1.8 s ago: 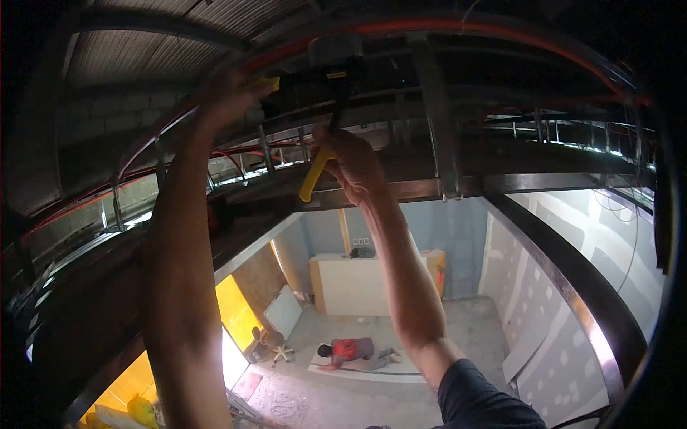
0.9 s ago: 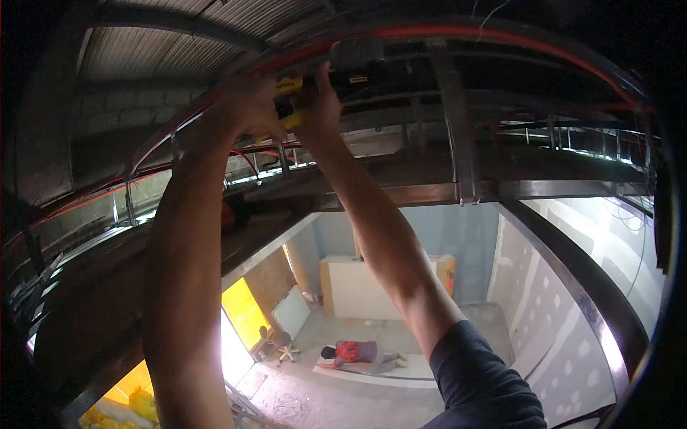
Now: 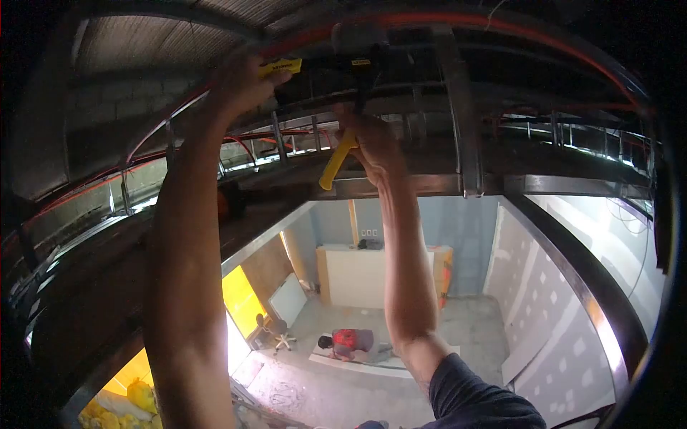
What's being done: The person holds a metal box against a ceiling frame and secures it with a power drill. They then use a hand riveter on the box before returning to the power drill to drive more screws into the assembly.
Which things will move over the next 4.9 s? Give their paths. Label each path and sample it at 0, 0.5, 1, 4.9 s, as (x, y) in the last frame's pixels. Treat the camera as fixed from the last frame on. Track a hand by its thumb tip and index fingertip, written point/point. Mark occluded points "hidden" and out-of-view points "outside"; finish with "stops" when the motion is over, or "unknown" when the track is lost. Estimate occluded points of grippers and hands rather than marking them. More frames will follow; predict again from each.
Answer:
yellow-handled hand riveter: (331, 77) (315, 77) (312, 75) hidden
left hand: (287, 75)/(275, 63) (289, 85)/(275, 55) (271, 119)/(265, 65) unknown
right hand: (337, 107)/(331, 117) (329, 63)/(291, 61) (326, 47)/(293, 50) unknown

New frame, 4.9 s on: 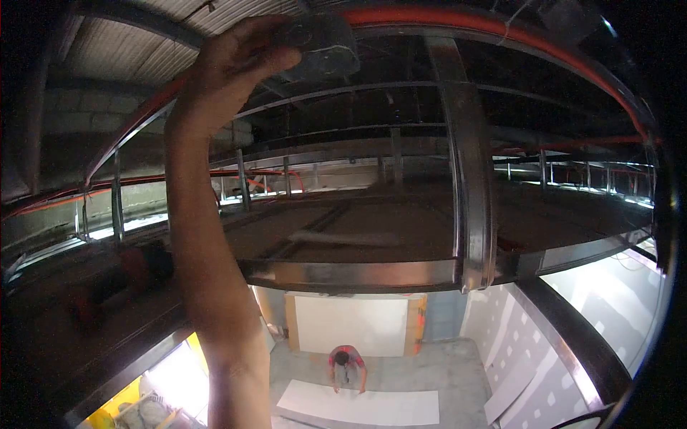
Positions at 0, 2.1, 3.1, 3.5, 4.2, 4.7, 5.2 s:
yellow-handled hand riveter: hidden hidden (392, 401) (394, 414) (269, 332) (53, 296) hidden

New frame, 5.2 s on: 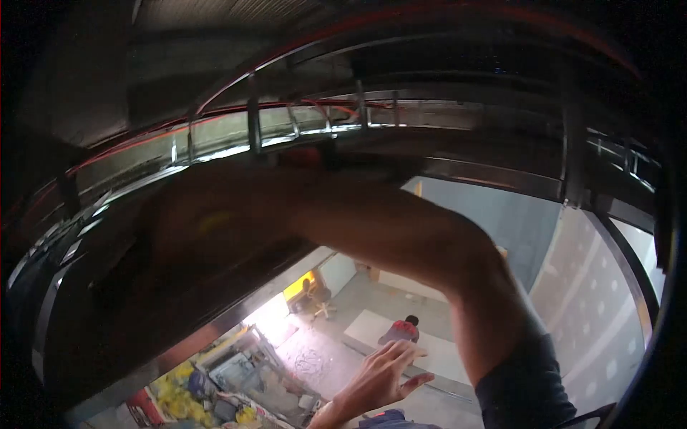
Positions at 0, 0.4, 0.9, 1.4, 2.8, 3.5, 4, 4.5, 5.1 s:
yellow-handled hand riveter: (177, 238) (223, 231) stops
orange and black cordless drill: (301, 158) (301, 158) (283, 173) (294, 176) (441, 142) (471, 114) (464, 108) stops
left hand: (430, 377)/(423, 353) (412, 372)/(406, 350) (413, 360)/(408, 341) (420, 350)/(420, 330) (439, 89)/(434, 68) (519, 105)/(490, 88) (514, 89)/(492, 71) (515, 85)/(492, 66) (497, 46)/(464, 32)
right hand: (162, 251)/(184, 236) (228, 179)/(240, 179) (261, 192)/(264, 185) (254, 197)/(252, 181) (396, 143)/(401, 128) (444, 107)/(435, 97) (456, 96)/(442, 87) (455, 92)/(446, 84) (463, 87)/(452, 81)

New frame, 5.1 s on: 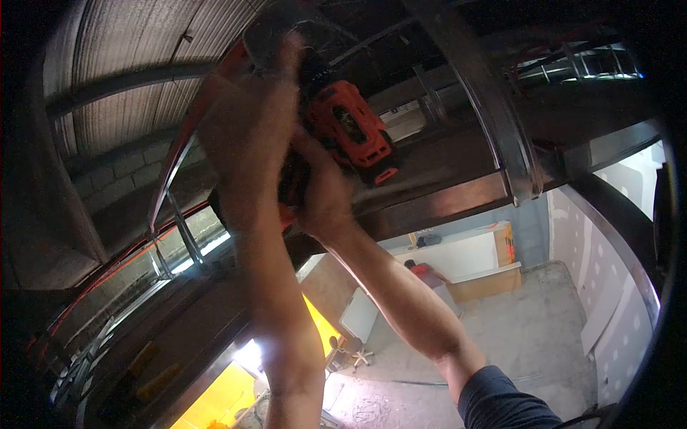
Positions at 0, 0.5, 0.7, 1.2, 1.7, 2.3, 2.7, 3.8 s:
left hand: (299, 54)/(265, 65) outside outside/(287, 2) outside/(297, 4) outside/(285, 2) outside/(284, 3) outside/(289, 3) outside/(283, 0)
right hand: (302, 131)/(288, 133) (296, 124)/(298, 145) (296, 125)/(299, 153) (295, 130)/(296, 154) (297, 127)/(299, 154) (299, 129)/(301, 149) (298, 129)/(302, 150) (290, 128)/(289, 151)

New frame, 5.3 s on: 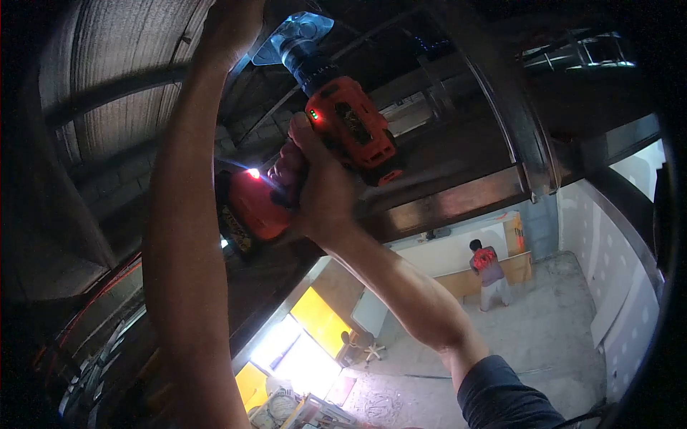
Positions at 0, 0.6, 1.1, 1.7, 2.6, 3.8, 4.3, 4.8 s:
orange and black cordless drill: (320, 147) (321, 145) (323, 147) (323, 148) (323, 142) (313, 133) (326, 141) (319, 142)
left hand: outside outside outside outside/(279, 6) outside outside outside outside
right hand: (293, 125)/(298, 151) (296, 117)/(299, 143) (292, 125)/(308, 162) (294, 128)/(307, 164) (293, 117)/(305, 148) (279, 110)/(294, 147) (299, 112)/(312, 154) (291, 113)/(304, 154)

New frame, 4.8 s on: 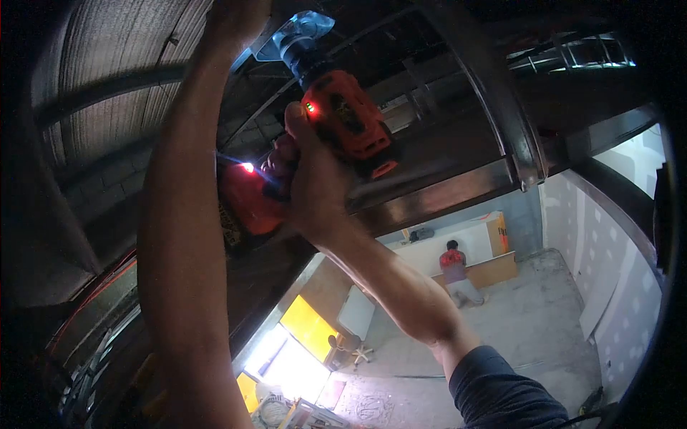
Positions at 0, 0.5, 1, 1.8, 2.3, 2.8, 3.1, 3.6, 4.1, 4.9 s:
orange and black cordless drill: (316, 139) (314, 140) (310, 141) (309, 141) (307, 143) (302, 140) stops
right hand: (289, 110)/(301, 151) (287, 112)/(299, 156) (288, 107)/(295, 142) (284, 111)/(295, 149) (280, 118)/(290, 147) (278, 112)/(281, 136) (283, 110)/(291, 143) (274, 113)/(289, 146) (271, 109)/(280, 139) (274, 114)/(285, 141)

